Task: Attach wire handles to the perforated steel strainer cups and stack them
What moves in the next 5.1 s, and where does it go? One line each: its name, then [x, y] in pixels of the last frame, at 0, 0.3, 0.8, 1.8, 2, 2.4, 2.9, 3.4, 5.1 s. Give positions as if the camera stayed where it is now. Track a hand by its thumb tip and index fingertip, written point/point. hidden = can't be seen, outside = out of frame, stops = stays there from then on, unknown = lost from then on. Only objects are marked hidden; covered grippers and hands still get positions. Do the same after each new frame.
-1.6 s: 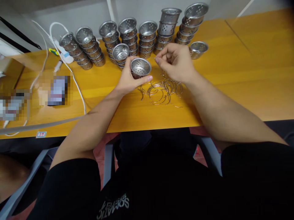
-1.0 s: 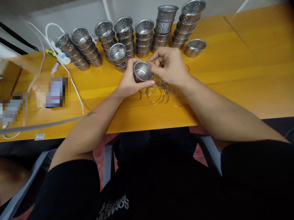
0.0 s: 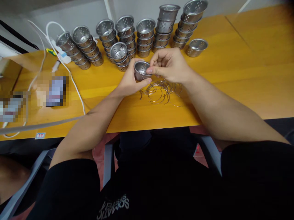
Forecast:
perforated steel strainer cup: [142, 70] [142, 70] [140, 68] [140, 67] [136, 63] [114, 45] [117, 47] stops
curved wire handle: [147, 68] [147, 68] [146, 66] [144, 68] [140, 64] hidden hidden hidden hidden
left hand: [149, 78]/[144, 63] [150, 76]/[143, 62] [146, 78]/[139, 61] [148, 75]/[140, 56] [145, 71]/[135, 49] [122, 52]/[111, 33] [121, 52]/[119, 40] [140, 78]/[135, 62] [143, 72]/[141, 68]
right hand: [144, 75]/[151, 70] [144, 74]/[148, 65] [144, 68]/[146, 63] [144, 79]/[140, 72] [149, 65]/[145, 58] [149, 62]/[148, 59] [145, 65]/[148, 65] [144, 66]/[148, 68] unknown

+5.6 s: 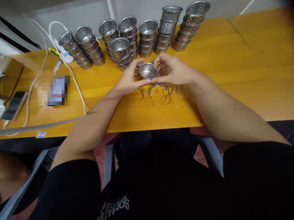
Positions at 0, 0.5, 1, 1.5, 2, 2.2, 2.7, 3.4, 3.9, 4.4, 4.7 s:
perforated steel strainer cup: [148, 71] [144, 70] [141, 69] [139, 69] [139, 67] [141, 66] [138, 67] [140, 68] [142, 70] [145, 71] [144, 71]
curved wire handle: hidden [167, 72] [166, 70] [163, 61] [160, 58] [161, 56] [158, 59] [160, 54] [153, 58] [149, 66] [148, 65]
left hand: [151, 81]/[146, 61] [147, 82]/[142, 61] [146, 80]/[141, 61] [147, 80]/[139, 62] [148, 77]/[140, 59] [148, 75]/[141, 54] [148, 76]/[139, 58] [149, 76]/[141, 58] [150, 79]/[141, 60] [152, 82]/[143, 63] [151, 79]/[143, 63]
right hand: [149, 86]/[153, 69] [169, 77]/[171, 76] [170, 75]/[167, 75] [162, 63]/[158, 62] [159, 59]/[155, 60] [159, 57]/[156, 58] [159, 59]/[156, 62] [161, 55]/[158, 56] [154, 58]/[152, 61] [141, 66]/[147, 67] [141, 65]/[146, 66]

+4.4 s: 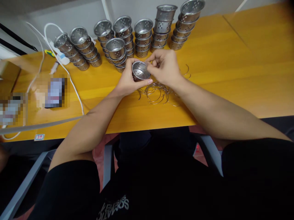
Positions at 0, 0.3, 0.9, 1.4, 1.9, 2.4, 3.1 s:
perforated steel strainer cup: [141, 71] [140, 71] [139, 71] [139, 71] [137, 69] [138, 69] [104, 35]
left hand: [149, 82]/[139, 63] [148, 79]/[139, 63] [146, 82]/[141, 63] [146, 81]/[141, 64] [147, 75]/[138, 59] [146, 75]/[138, 59] [111, 49]/[86, 29]
right hand: [138, 66]/[143, 67] [137, 65]/[142, 66] [142, 78]/[148, 69] [141, 81]/[148, 72] [143, 67]/[143, 68] [142, 81]/[140, 76] [147, 59]/[149, 52]

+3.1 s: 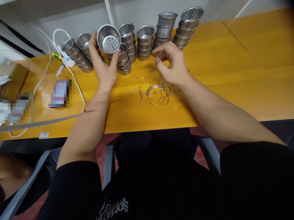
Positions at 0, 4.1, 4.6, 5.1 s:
perforated steel strainer cup: [109, 40] [117, 44] stops
perforated steel strainer cup: [188, 24] [156, 49] [142, 72] [141, 71]
perforated steel strainer cup: [192, 15] [162, 37] [156, 53] [176, 58]
left hand: [115, 53]/[92, 35] [147, 78]/[145, 64] [147, 80]/[143, 64] [141, 83]/[138, 64]
right hand: [149, 63]/[151, 56] [148, 67]/[165, 59] [149, 67]/[160, 65] [171, 65]/[173, 58]

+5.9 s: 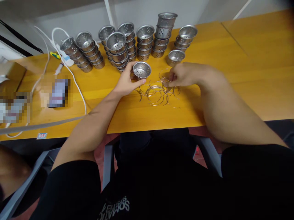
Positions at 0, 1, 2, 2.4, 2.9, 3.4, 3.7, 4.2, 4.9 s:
curved wire handle: [167, 79] [161, 69] [149, 70] [148, 70] [148, 73] [148, 74] [147, 73] [148, 70] [144, 72]
left hand: [144, 82]/[139, 65] [145, 81]/[138, 66] [150, 89]/[143, 66] [147, 84]/[143, 65] [150, 82]/[144, 64] [149, 81]/[144, 64] [150, 81]/[145, 62] [147, 80]/[139, 62] [149, 77]/[143, 60]
right hand: [165, 86]/[174, 84] [157, 69]/[162, 68] [143, 69]/[144, 70] [140, 69]/[146, 72] [143, 80]/[152, 75] [144, 82]/[151, 76] [146, 79]/[148, 74] [145, 77]/[147, 74] [145, 84]/[141, 76]

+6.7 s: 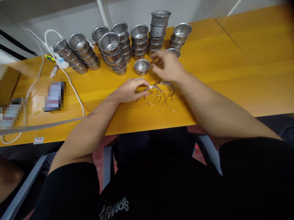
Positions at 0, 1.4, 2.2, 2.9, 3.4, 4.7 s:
perforated steel strainer cup: [174, 53] [135, 69] [134, 67] [132, 70] [133, 69] [138, 73]
curved wire handle: hidden [161, 82] [160, 77] [154, 59] [158, 62] [145, 67]
left hand: [145, 93]/[149, 88] [140, 80]/[132, 60] [141, 75]/[133, 58] [142, 78]/[133, 62] [141, 77]/[134, 58] [145, 86]/[136, 65]
right hand: [146, 68]/[150, 61] [165, 82]/[163, 83] [163, 81]/[162, 80] [148, 61]/[154, 61] [147, 58]/[151, 57] [139, 69]/[146, 70]

